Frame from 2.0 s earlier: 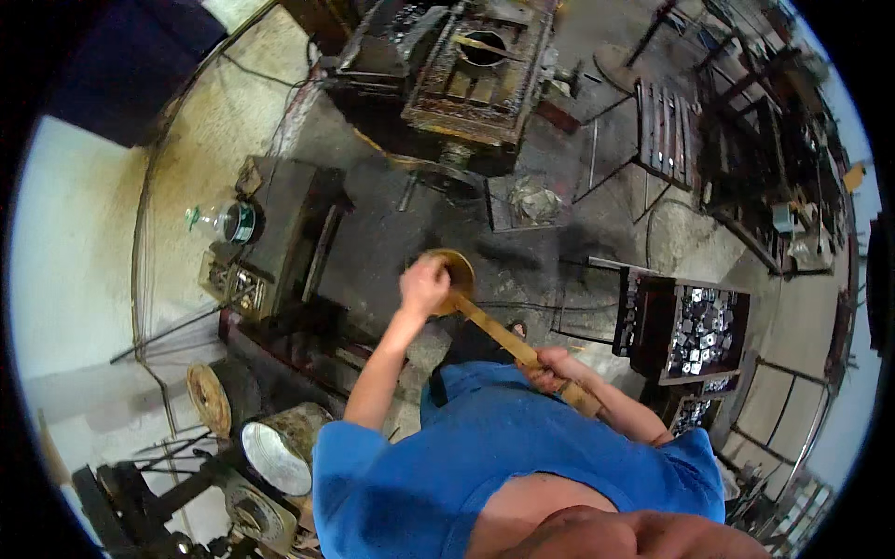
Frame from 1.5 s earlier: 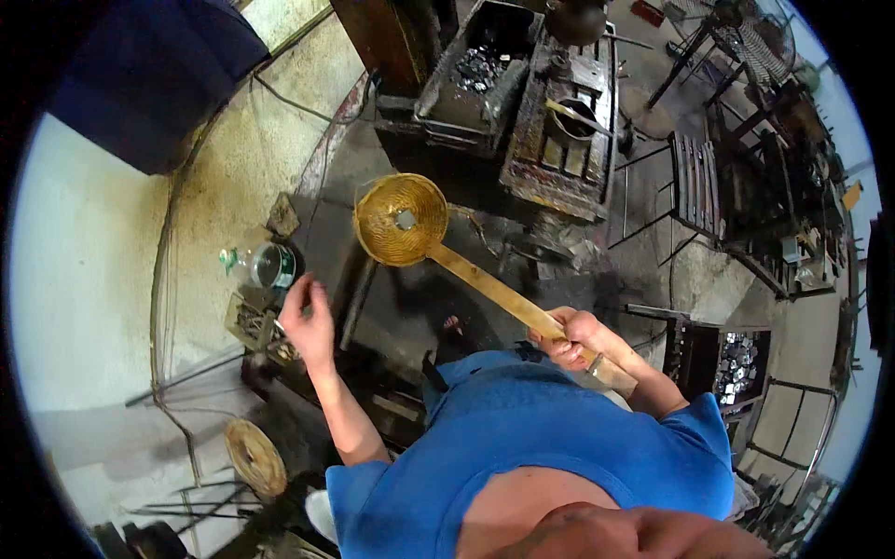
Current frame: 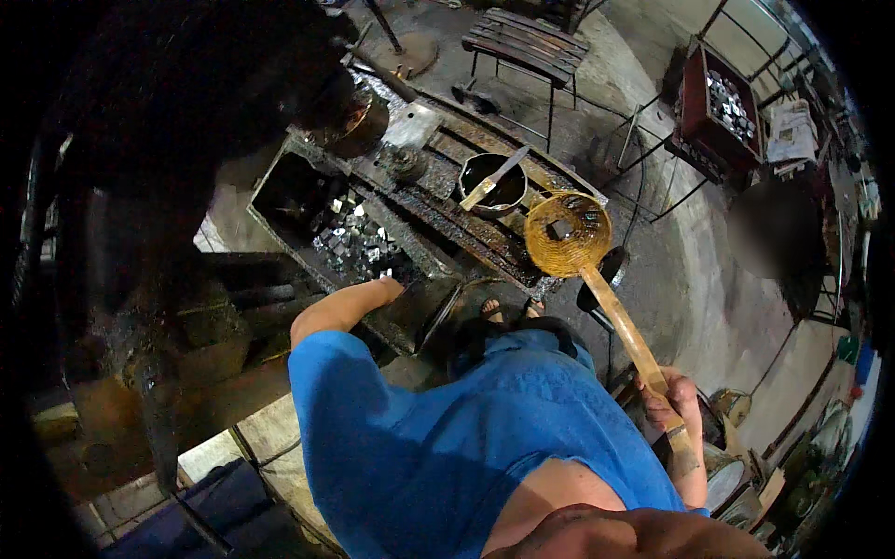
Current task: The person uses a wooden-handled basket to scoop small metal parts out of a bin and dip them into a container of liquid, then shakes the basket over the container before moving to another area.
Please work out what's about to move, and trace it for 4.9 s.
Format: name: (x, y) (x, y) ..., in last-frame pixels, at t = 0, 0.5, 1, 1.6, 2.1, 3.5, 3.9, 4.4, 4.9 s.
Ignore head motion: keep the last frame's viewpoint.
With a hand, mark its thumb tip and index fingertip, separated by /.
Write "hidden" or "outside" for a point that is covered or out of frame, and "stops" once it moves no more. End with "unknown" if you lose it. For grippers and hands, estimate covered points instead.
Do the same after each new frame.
handful of square metal parts: hidden hidden hidden hidden hidden (421, 254) (533, 245) hidden hidden
left hand: (391, 303)/(396, 297) (399, 297)/(408, 285) (409, 238)/(398, 224) (416, 244)/(402, 219) (416, 254)/(404, 234) (435, 260)/(419, 243) (519, 248)/(517, 226) (410, 263)/(409, 254) (419, 260)/(414, 255)
right hand: (671, 392)/(645, 388) (664, 377)/(638, 371) (657, 392)/(629, 377) (643, 390)/(624, 380) (643, 394)/(622, 378) (633, 372)/(605, 355) (642, 365)/(612, 349) (647, 359)/(616, 350) (641, 367)/(611, 354)

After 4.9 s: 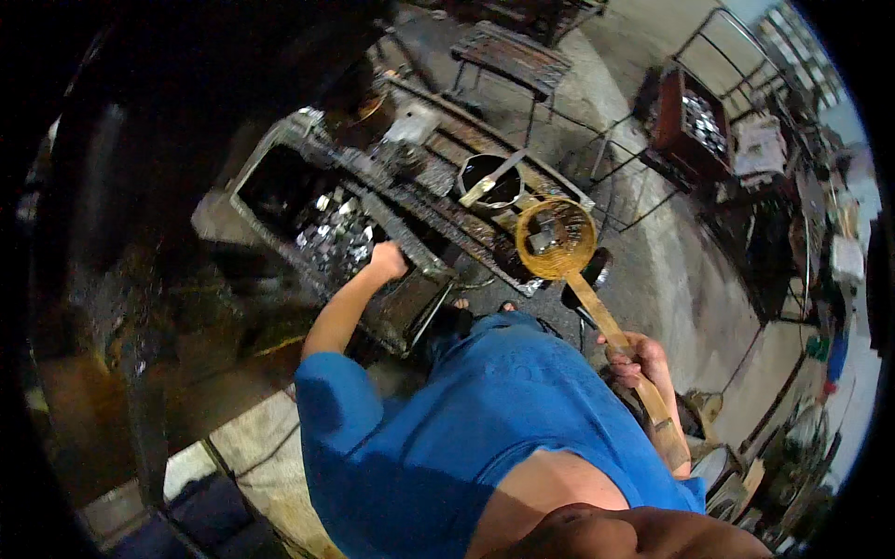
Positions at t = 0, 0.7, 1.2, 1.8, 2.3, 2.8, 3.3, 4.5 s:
handful of square metal parts: hidden (377, 248) (552, 236) hidden hidden hidden hidden hidden
left hand: (399, 264)/(395, 259) (383, 254)/(373, 239) (547, 247)/(548, 215) (370, 250)/(361, 229) (374, 250)/(363, 236) (374, 246)/(359, 240) (375, 248)/(364, 241) (503, 240)/(484, 234)

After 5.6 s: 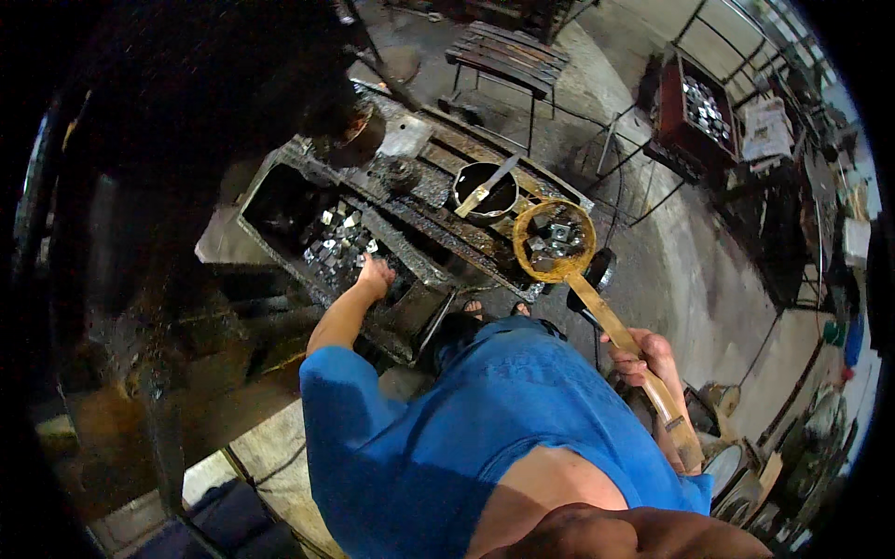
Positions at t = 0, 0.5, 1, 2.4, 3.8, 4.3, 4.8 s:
left hand: (382, 289)/(385, 280) (377, 292)/(380, 271) (376, 289)/(377, 276) (368, 238)/(364, 223) (367, 295)/(361, 283) (364, 290)/(361, 282) (369, 284)/(367, 273)

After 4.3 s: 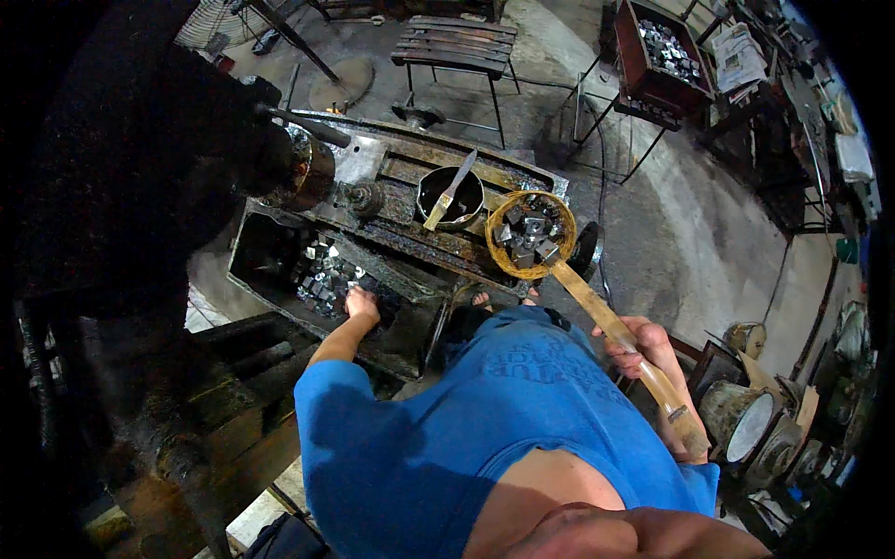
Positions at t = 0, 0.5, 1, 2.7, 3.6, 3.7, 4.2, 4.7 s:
left hand: (369, 306)/(364, 299) (371, 301)/(366, 290) (374, 307)/(368, 294) (484, 249)/(474, 216) (510, 236)/(506, 212) (374, 263)/(371, 246) (378, 307)/(375, 294) (379, 309)/(376, 296)
right hand: (639, 334)/(599, 332) (638, 333)/(599, 332) (636, 336)/(598, 332) (638, 326)/(605, 322) (643, 315)/(609, 319) (642, 313)/(611, 320) (647, 313)/(611, 319) (648, 318)/(609, 323)

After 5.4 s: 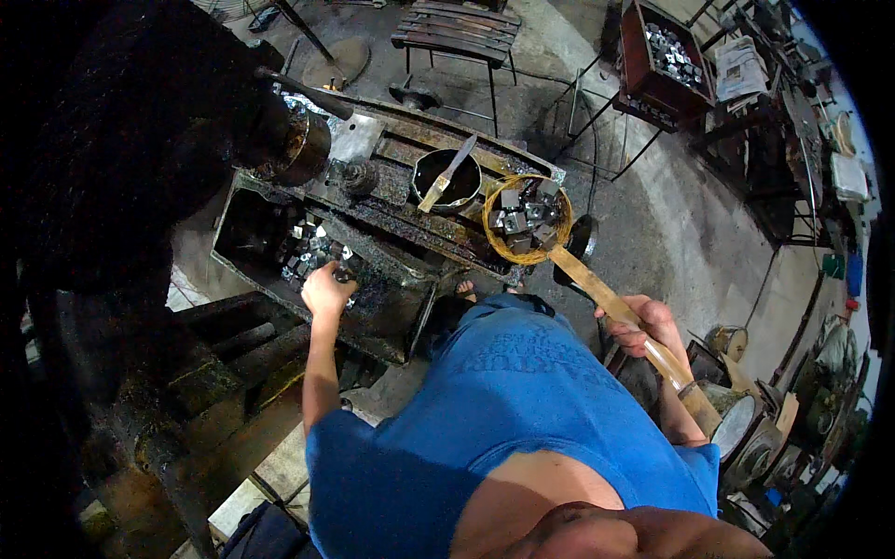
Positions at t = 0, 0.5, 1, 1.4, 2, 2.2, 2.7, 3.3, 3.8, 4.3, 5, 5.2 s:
handful of square metal parts: (343, 274) (509, 222) (516, 226) hidden hidden hidden hidden hidden hidden hidden hidden hidden
handful of square metal parts: hidden hidden hidden hidden hidden hidden hidden hidden hidden (320, 250) (339, 266) (397, 237)
left hand: (350, 284)/(338, 267) (507, 253)/(518, 224) (511, 256)/(523, 236) (479, 230)/(481, 219) (328, 265)/(320, 249) (332, 273)/(310, 246) (331, 275)/(317, 257) (329, 276)/(322, 264) (333, 280)/(323, 261) (324, 272)/(321, 264) (331, 257)/(322, 249) (406, 239)/(392, 214)

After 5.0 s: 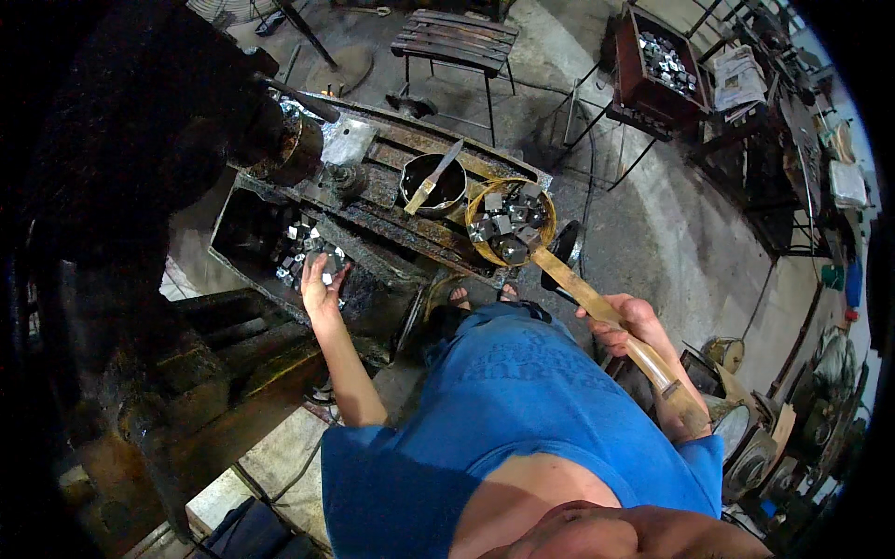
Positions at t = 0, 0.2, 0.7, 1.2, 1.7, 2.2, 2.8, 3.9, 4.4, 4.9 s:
wooden-handled wicker basket scoop: (541, 257) (542, 259) (547, 261) (546, 260) (543, 264) (535, 274) (578, 284) (720, 436) (704, 427) (694, 422)
handful of square metal parts: (330, 266) (383, 237) (528, 205) hidden hidden hidden hidden hidden hidden hidden
left hand: (323, 257)/(315, 249) (391, 239)/(380, 215) (529, 238)/(547, 205) (529, 207)/(525, 179) (531, 240)/(550, 218) (535, 297)/(554, 307) (601, 314)/(617, 306) (711, 434)/(700, 437) (733, 388)/(732, 381) (729, 400)/(728, 401)
right hand: (619, 313)/(583, 312) (618, 311)/(583, 311) (610, 308)/(576, 311) (612, 313)/(576, 311) (612, 325)/(581, 321) (591, 355)/(567, 342) (610, 396)/(594, 373) (698, 469)/(702, 456) (684, 440)/(689, 432) (679, 430)/(682, 424)

